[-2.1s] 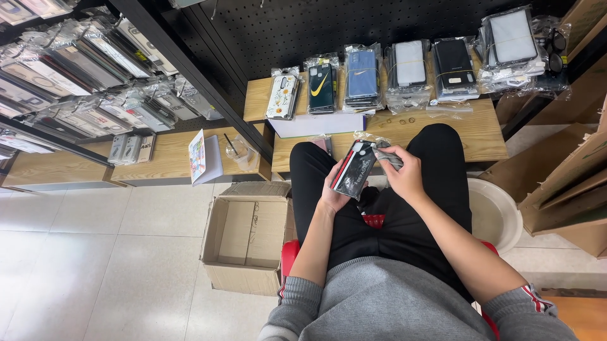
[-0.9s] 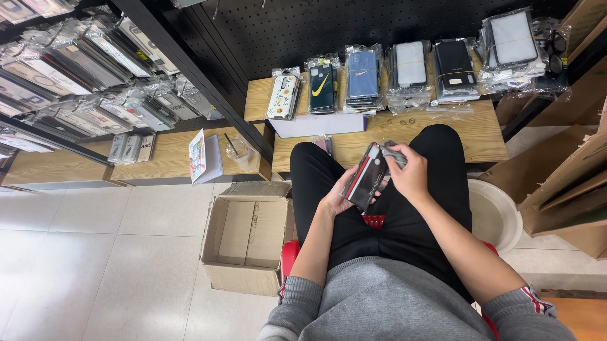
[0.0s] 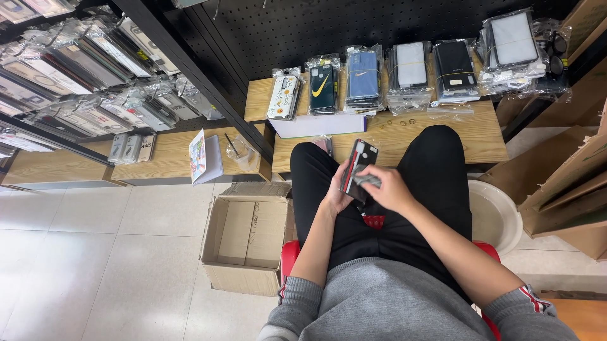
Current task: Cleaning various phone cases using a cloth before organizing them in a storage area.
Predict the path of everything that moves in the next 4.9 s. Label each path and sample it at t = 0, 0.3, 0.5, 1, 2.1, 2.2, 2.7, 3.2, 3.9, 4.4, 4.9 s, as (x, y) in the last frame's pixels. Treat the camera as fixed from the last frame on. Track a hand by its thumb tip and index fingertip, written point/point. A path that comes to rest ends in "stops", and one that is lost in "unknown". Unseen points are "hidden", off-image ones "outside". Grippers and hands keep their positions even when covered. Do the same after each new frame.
black phone case with red and white stripe in plastic wrap: (358, 169) (360, 170) (363, 179) (364, 180) (345, 163) (345, 163) (362, 172) (360, 172) (353, 166) (354, 169) (356, 171)
gray cleaning cloth: (368, 180) (364, 180) (376, 170) (375, 172) (364, 180) (366, 180) (376, 168) (376, 168) (372, 174) (374, 172) (375, 169)
left hand: (350, 158)/(367, 167) (349, 160)/(367, 170) (357, 161)/(374, 175) (359, 162)/(374, 175) (339, 158)/(351, 159) (339, 160)/(349, 161) (355, 166)/(361, 169) (353, 165)/(360, 169) (344, 161)/(350, 159) (354, 164)/(355, 159) (356, 169)/(357, 166)
right hand: (363, 184)/(358, 176) (360, 186)/(357, 178) (371, 175)/(368, 167) (368, 176)/(366, 167) (362, 186)/(358, 179) (363, 186)/(359, 178) (372, 175)/(369, 166) (372, 174)/(369, 164) (367, 178)/(363, 170) (367, 175)/(364, 166) (369, 173)/(365, 164)

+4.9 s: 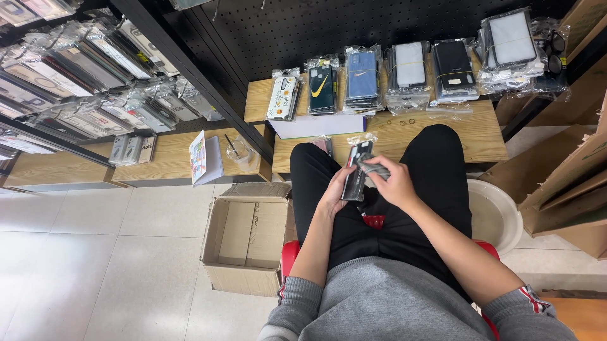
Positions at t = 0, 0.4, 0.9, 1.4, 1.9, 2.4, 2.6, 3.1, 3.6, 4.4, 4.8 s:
black phone case with red and white stripe in plastic wrap: (356, 171) (356, 171) (354, 169) (355, 169) (351, 160) (341, 159) (340, 156) (343, 159) (366, 171) (360, 185) (366, 185)
gray cleaning cloth: (375, 169) (376, 168) (372, 172) (374, 170) (375, 168) (373, 169) (360, 186) (380, 165) (384, 161) (374, 169) (382, 163)
left hand: (356, 169)/(357, 166) (356, 167)/(358, 163) (353, 166)/(355, 161) (355, 166)/(356, 161) (347, 157)/(350, 155) (339, 159)/(340, 157) (338, 159)/(341, 156) (340, 160)/(342, 157) (361, 167)/(362, 155) (363, 170)/(375, 170) (366, 169)/(377, 176)
right hand: (368, 173)/(365, 164) (370, 172)/(367, 164) (365, 176)/(362, 168) (367, 174)/(367, 167) (372, 173)/(370, 165) (367, 176)/(368, 169) (357, 188)/(355, 182) (373, 169)/(373, 163) (377, 164)/(379, 159) (370, 173)/(369, 166) (376, 168)/(375, 160)

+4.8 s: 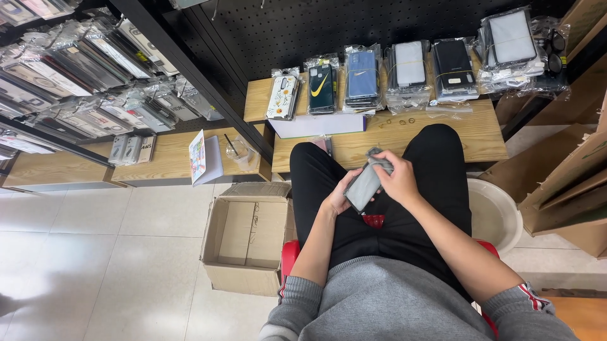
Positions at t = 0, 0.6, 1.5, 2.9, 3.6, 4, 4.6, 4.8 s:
black phone case with red and white stripe in plastic wrap: (365, 184) (363, 178) (360, 172) (305, 141) (323, 147) stops
gray cleaning cloth: (381, 162) (383, 160) (385, 156) (370, 162) (363, 158) stops
left hand: (365, 167)/(376, 175) (360, 162)/(371, 170) (354, 154)/(364, 162) (318, 149)/(295, 149) (331, 154)/(316, 158) (338, 150)/(318, 148) (341, 153)/(327, 153) (330, 147)/(320, 146)
right hand: (375, 166)/(374, 158) (378, 166)/(376, 157) (381, 163)/(380, 155) (362, 165)/(365, 162) (354, 160)/(356, 159) stops

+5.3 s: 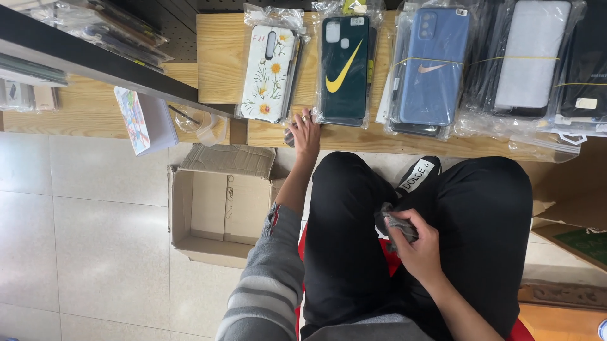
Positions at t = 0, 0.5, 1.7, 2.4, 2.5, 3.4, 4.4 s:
black phone case with red and white stripe in plastic wrap: (292, 134) (278, 154) (208, 228) (200, 191) (203, 191) (228, 197) (228, 197)
gray cleaning cloth: (396, 224) (376, 228) (233, 228) (234, 219) (233, 220) (263, 199) (507, 233)
pink and black wrapped phone case: (300, 147) (271, 153) hidden hidden hidden hidden hidden
left hand: (310, 127)/(309, 115) (283, 171)/(259, 146) (196, 239)/(202, 239) (184, 198)/(198, 207) (189, 201)/(200, 211) (246, 185)/(253, 179) (556, 238)/(540, 236)
right hand: (387, 224)/(388, 222) (370, 234)/(368, 211) (220, 238)/(233, 221) (222, 229)/(230, 218) (222, 229)/(230, 219) (253, 207)/(262, 195) (512, 233)/(510, 235)

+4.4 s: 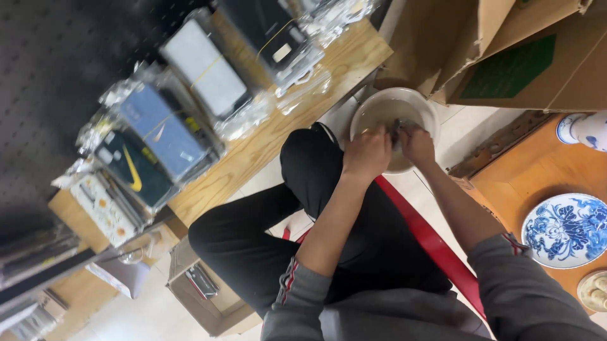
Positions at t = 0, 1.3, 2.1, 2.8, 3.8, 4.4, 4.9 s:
gray cleaning cloth: (397, 133) (370, 146) (358, 158) (359, 157) (370, 141) stops
left hand: (388, 135)/(383, 138) (366, 147)/(354, 150) (366, 148)/(355, 149) (364, 148)/(353, 150) (364, 147)/(353, 150) (365, 147)/(354, 148) (361, 146)/(349, 144)
right hand: (399, 130)/(402, 132) (357, 155)/(361, 139) (344, 167)/(346, 163) (349, 162)/(352, 162) (365, 137)/(366, 146) (369, 129)/(364, 143) (387, 126)/(367, 140)

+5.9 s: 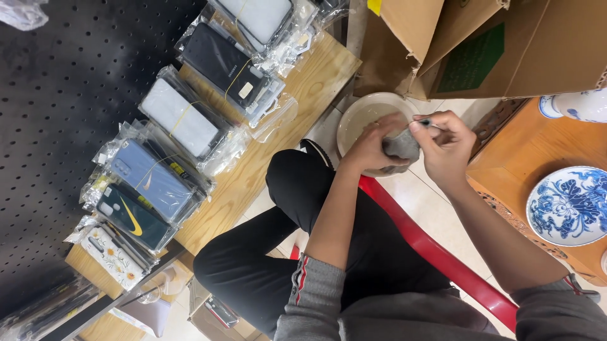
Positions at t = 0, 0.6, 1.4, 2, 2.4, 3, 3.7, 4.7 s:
gray cleaning cloth: (404, 143) (391, 139) (401, 141) (399, 143) (404, 145) hidden hidden hidden
left hand: (409, 163)/(407, 124) (389, 156)/(397, 127) (386, 148)/(401, 125) (397, 112)/(394, 120) (399, 130)/(389, 148) (411, 138)/(405, 136) (391, 130)/(389, 150) (417, 138)/(408, 140)
right hand: (416, 124)/(423, 125) (395, 135)/(402, 120) (401, 130)/(397, 131) (398, 150)/(406, 137) (403, 161)/(403, 123) (390, 168)/(384, 153) (394, 145)/(390, 121) (400, 162)/(411, 157)

